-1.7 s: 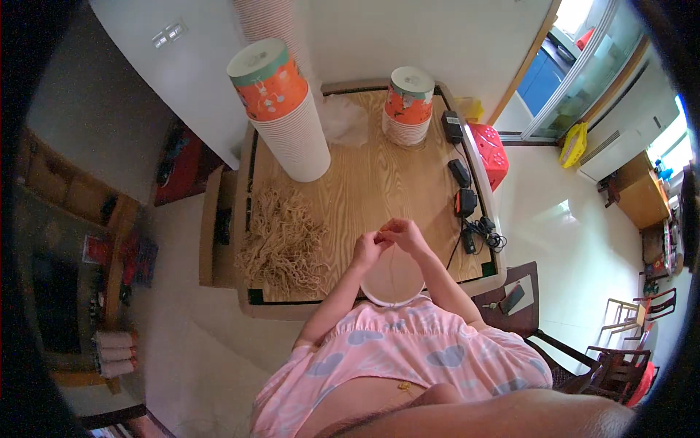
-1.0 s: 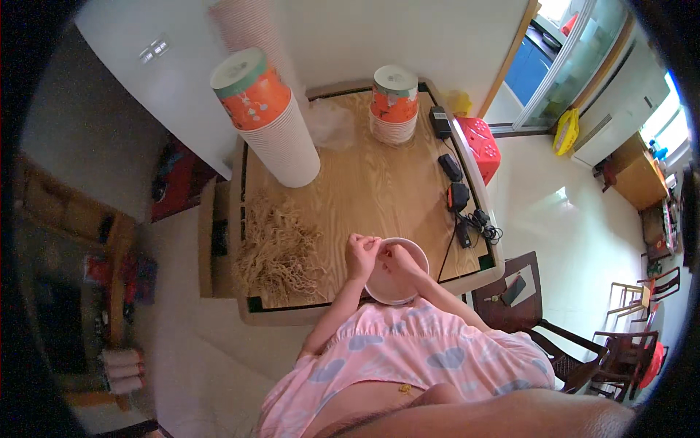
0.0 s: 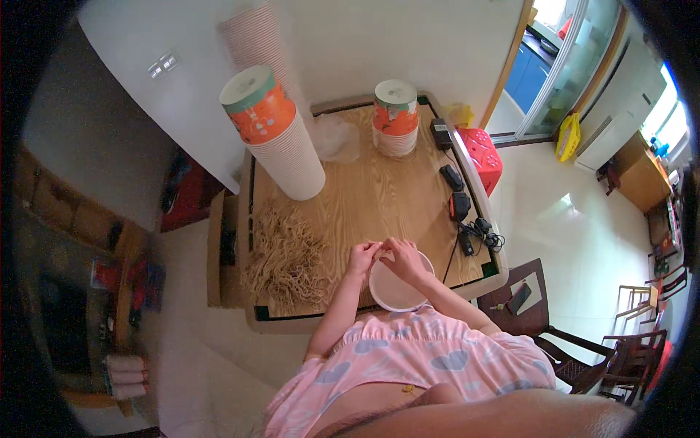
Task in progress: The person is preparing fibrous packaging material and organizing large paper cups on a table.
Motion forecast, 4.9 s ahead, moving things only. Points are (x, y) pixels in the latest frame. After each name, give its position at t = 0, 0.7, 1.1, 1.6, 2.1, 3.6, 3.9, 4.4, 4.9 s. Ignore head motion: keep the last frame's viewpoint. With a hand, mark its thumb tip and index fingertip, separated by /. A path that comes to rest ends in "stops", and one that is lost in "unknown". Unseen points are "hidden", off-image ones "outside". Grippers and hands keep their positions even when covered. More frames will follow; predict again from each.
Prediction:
left hand: (380, 242)/(383, 245) (383, 249)/(384, 250) (382, 247)/(384, 249) (381, 239)/(383, 240) (383, 240)/(385, 240) (395, 246)/(392, 247) stops
right hand: (386, 256)/(388, 249) (390, 245)/(395, 240) (392, 248)/(392, 246) (385, 246)/(387, 243) (389, 240)/(390, 241) (396, 241)/(395, 240) stops

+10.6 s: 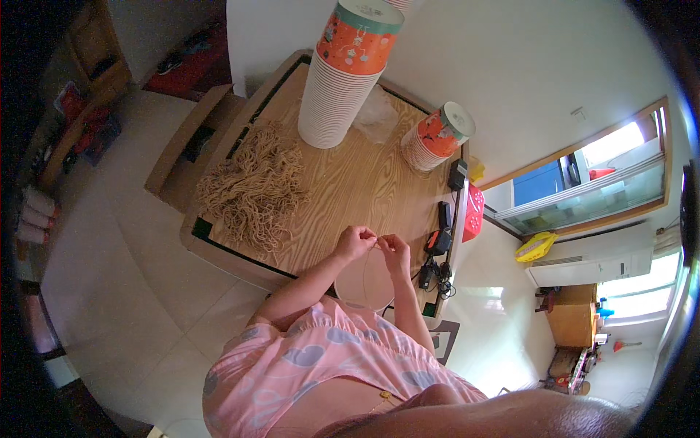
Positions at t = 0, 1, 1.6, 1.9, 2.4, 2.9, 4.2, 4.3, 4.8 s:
left hand: (374, 239)/(372, 237) (374, 241)/(370, 240) (374, 242)/(371, 240) (372, 241)/(371, 240) (373, 236)/(366, 235) (368, 236)/(367, 236) (357, 225)/(359, 221) (362, 230)/(363, 228) (380, 236)/(375, 233)
right hand: (381, 240)/(380, 240) (382, 241)/(382, 239) (378, 243)/(379, 242) (379, 243)/(379, 241) (382, 242)/(381, 241) (382, 242)/(379, 242) (375, 238)/(374, 239) (378, 236)/(377, 237) (389, 228)/(386, 231)

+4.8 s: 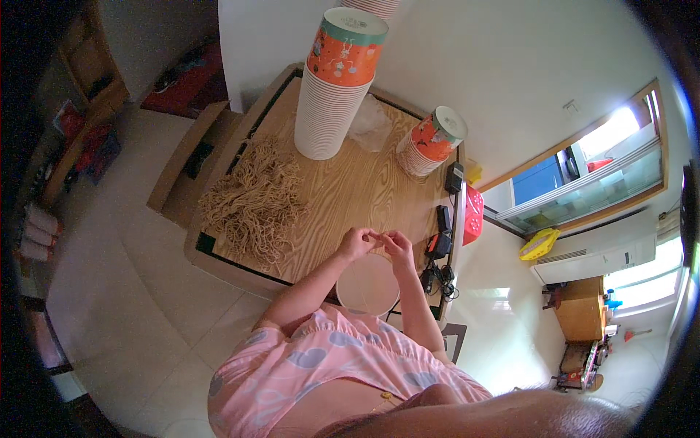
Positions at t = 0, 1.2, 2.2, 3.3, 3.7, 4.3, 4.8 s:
single piece of tan twine: (376, 240) (376, 233) (372, 241) (364, 257) (363, 262) (366, 254) (372, 252)
left hand: (380, 243)/(375, 240) (382, 237)/(376, 235) (377, 225)/(374, 227) (366, 240)/(363, 242) (368, 251)/(366, 250) (368, 243)/(368, 245) (370, 245)/(368, 246)
right hand: (388, 235)/(386, 237) (383, 228)/(386, 229) (370, 251)/(374, 247) (363, 280)/(360, 275) (355, 279)/(351, 269) (371, 266)/(367, 257) (377, 257)/(376, 252)

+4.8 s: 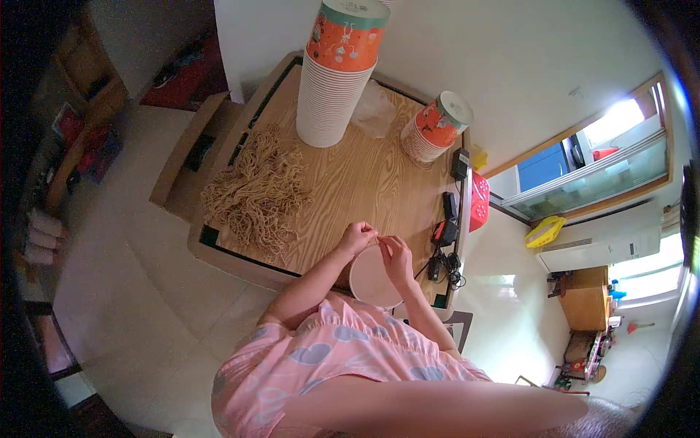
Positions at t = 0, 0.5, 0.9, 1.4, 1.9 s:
right hand: (383, 245)/(382, 240) (379, 231)/(381, 232) (387, 241)/(389, 240) stops

